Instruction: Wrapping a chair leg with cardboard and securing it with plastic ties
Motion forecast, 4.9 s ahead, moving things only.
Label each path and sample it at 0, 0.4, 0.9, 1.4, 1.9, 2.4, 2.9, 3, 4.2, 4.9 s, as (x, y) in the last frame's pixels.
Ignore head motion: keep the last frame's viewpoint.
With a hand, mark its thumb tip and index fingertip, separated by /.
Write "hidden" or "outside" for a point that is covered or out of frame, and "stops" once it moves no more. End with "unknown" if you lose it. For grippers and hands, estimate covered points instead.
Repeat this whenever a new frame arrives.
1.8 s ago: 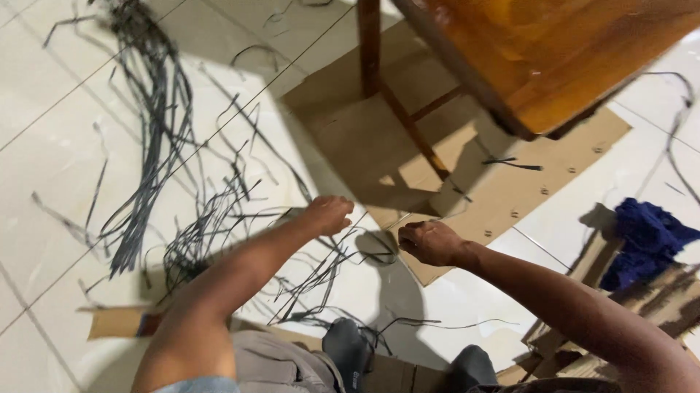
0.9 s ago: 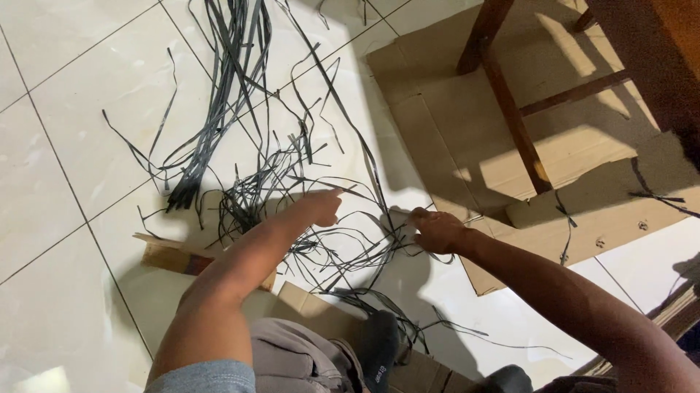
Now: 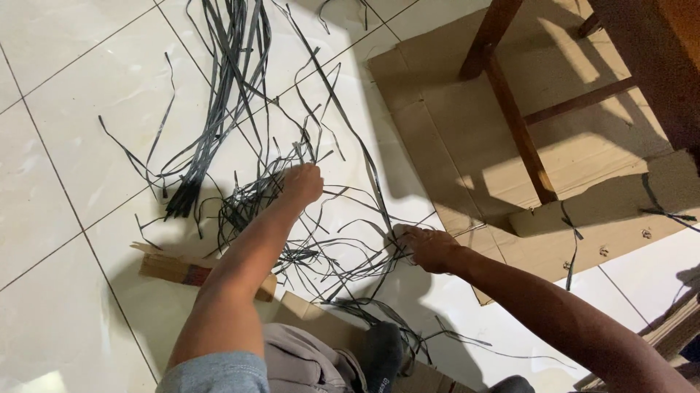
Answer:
black plastic tie: (308, 153) (341, 169) (435, 209) (507, 225) (545, 279) (594, 252) (570, 222) (569, 219) (511, 214) (504, 238)
left hand: (319, 177)/(313, 179) (345, 169)/(343, 170) (428, 193)/(428, 193) (459, 196)/(453, 196) (439, 236)/(441, 244) (480, 233)/(480, 214) (531, 231)/(507, 201) (533, 231)/(509, 203) (480, 206)/(481, 210) (484, 226)/(487, 232)
right hand: (414, 261)/(407, 244) (414, 248)/(415, 232) (437, 214)/(433, 214) (545, 255)/(542, 275) (581, 295)/(575, 297) (622, 260)/(619, 265) (584, 239)/(579, 231) (578, 236)/(573, 227) (557, 231)/(555, 234) (530, 263)/(528, 262)

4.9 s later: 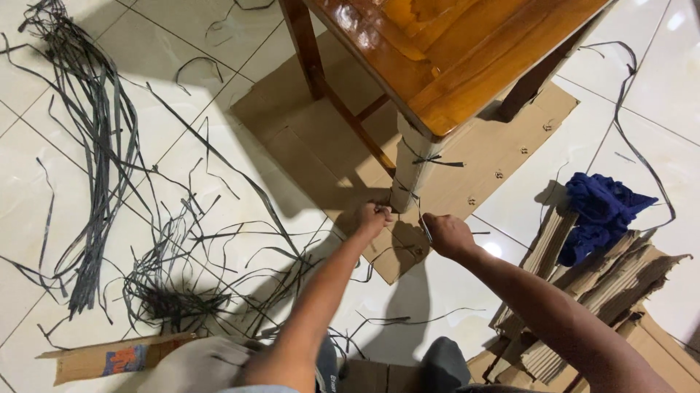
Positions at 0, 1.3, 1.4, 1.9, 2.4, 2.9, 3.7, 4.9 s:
left hand: (388, 212)/(391, 216) (408, 233)/(406, 235) (406, 235)/(406, 235) (406, 241)/(402, 228) (401, 224)/(402, 221) (404, 224)/(402, 221) (403, 230)/(402, 224) (401, 231)/(402, 228)
right hand: (426, 229)/(426, 229) (418, 241)/(421, 239) (417, 225)/(418, 224) (408, 224)/(406, 220) (414, 236)/(412, 232) (417, 238)/(414, 232) (421, 237)/(420, 235) (409, 230)/(406, 222)

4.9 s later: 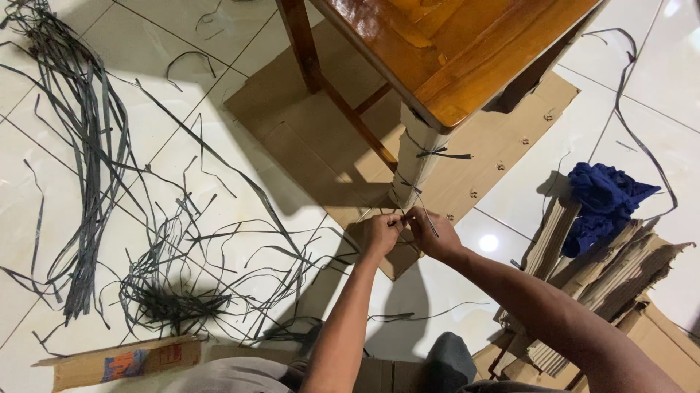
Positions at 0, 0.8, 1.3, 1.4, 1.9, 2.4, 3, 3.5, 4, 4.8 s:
black plastic tie: (404, 216) (402, 209) (406, 207) (406, 206) (403, 209) (402, 202) (405, 200) (404, 200) (409, 208) (407, 206)
left hand: (402, 225)/(403, 222) (396, 203)/(389, 207) (402, 210)/(406, 204) (402, 218)/(407, 205) (395, 216)/(395, 214) (376, 202)/(380, 207) (388, 212)/(397, 211) (384, 205)/(383, 204) (406, 216)/(410, 211) (401, 221)/(410, 218)
right hand: (411, 224)/(408, 216) (409, 218)/(411, 219) (412, 216)/(414, 216) (410, 216)/(411, 216) (411, 214)/(411, 209) (420, 204)/(420, 200) (424, 205)/(417, 202) (421, 200)/(416, 201) (423, 236)/(419, 229) (410, 208)/(416, 209)

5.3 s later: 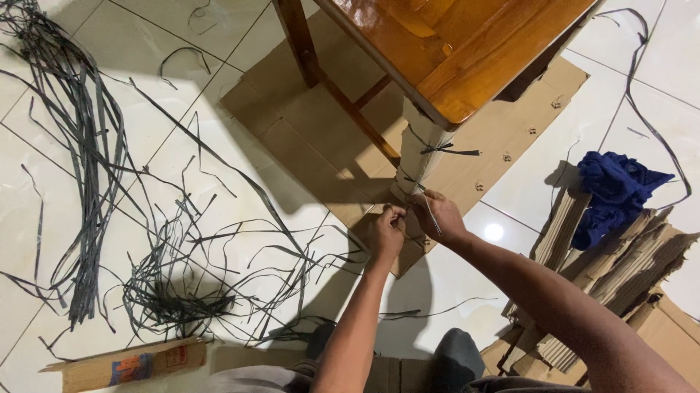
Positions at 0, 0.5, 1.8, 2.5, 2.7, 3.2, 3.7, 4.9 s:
left hand: (401, 221)/(405, 215) (398, 201)/(394, 202) (404, 193)/(389, 199) (402, 200)/(398, 200) (402, 199)/(400, 200) (393, 199)/(391, 198) (386, 198)/(373, 197) (383, 189)/(383, 193)
right hand: (414, 208)/(416, 206) (411, 209)/(415, 205) (412, 207)/(416, 203) (411, 209)/(411, 204) (409, 208)/(410, 205) (419, 204)/(421, 202) (424, 207)/(425, 205) (429, 224)/(433, 222)

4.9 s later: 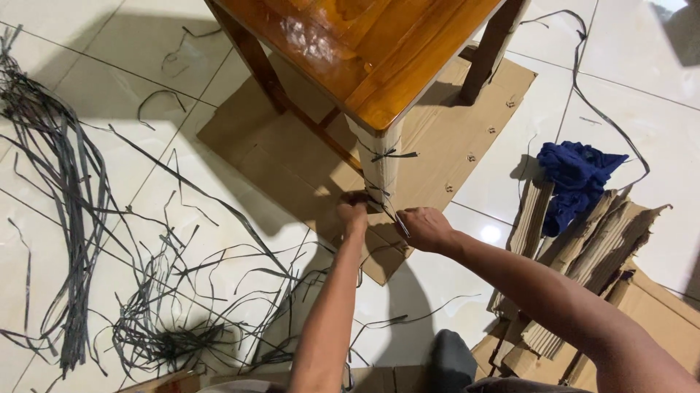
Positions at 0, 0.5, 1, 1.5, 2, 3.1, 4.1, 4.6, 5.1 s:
wooden chair: (366, 49) (366, 49) (367, 2) outside outside (289, 6) (312, 37) stops
rolled cardboard strip: (525, 229) (525, 229) (525, 229) (525, 229) (525, 229) (525, 229) (525, 229) (519, 236) (470, 220)
left hand: (359, 201)/(361, 204) (307, 110)/(304, 104) (266, 25)/(271, 51) (278, 10)/(279, 37) (295, 4)/(297, 17) (336, 71)/(359, 87) (431, 209)/(427, 209) (393, 241)/(391, 239) (389, 219)/(391, 212)
right hand: (403, 229)/(408, 228) (421, 144)/(418, 132) (395, 110)/(424, 68) (360, 109)/(423, 71) (413, 86)/(448, 45) (529, 31)/(504, 29) (535, 204)/(540, 200) (517, 246)/(516, 245) (472, 223)/(474, 217)

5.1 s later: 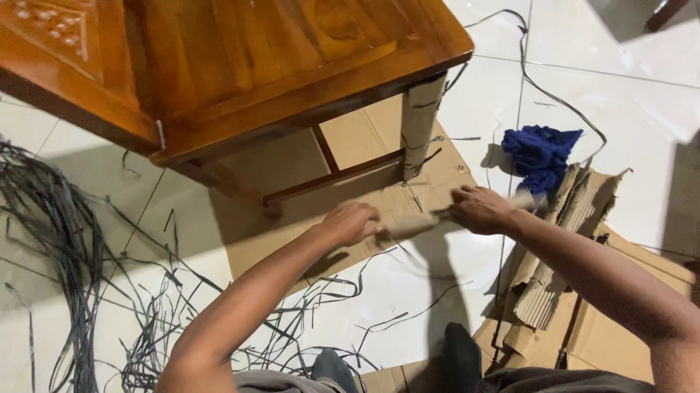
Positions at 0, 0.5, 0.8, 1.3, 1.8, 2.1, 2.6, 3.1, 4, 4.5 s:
wooden chair: (262, 71) (262, 71) (262, 71) (262, 71) (275, 73) (286, 63) (280, 66) (269, 87) (276, 104) (276, 104)
rolled cardboard strip: (448, 216) (371, 195) (372, 209) (386, 192) (381, 160) (387, 145) (390, 140) (394, 160) (348, 169) (351, 168)
knotted black plastic tie loop: (435, 216) (364, 196) (293, 236) (291, 252) (305, 239) stops
left hand: (375, 227)/(376, 220) (341, 212)/(345, 198) (312, 239)/(313, 229) (305, 238)/(303, 234) (268, 201)/(253, 221) (275, 203)/(259, 210) (276, 206)/(262, 217) (291, 233)/(277, 238) (341, 210)/(339, 176) (336, 204)/(335, 192)
right hand: (454, 219)/(455, 213) (380, 197)/(378, 185) (398, 209)/(397, 191) (421, 194)/(417, 177) (425, 164)/(422, 148) (425, 154)/(423, 134) (426, 150)/(420, 129) (427, 159)/(419, 148) (381, 185)/(375, 164) (377, 183)/(373, 167)

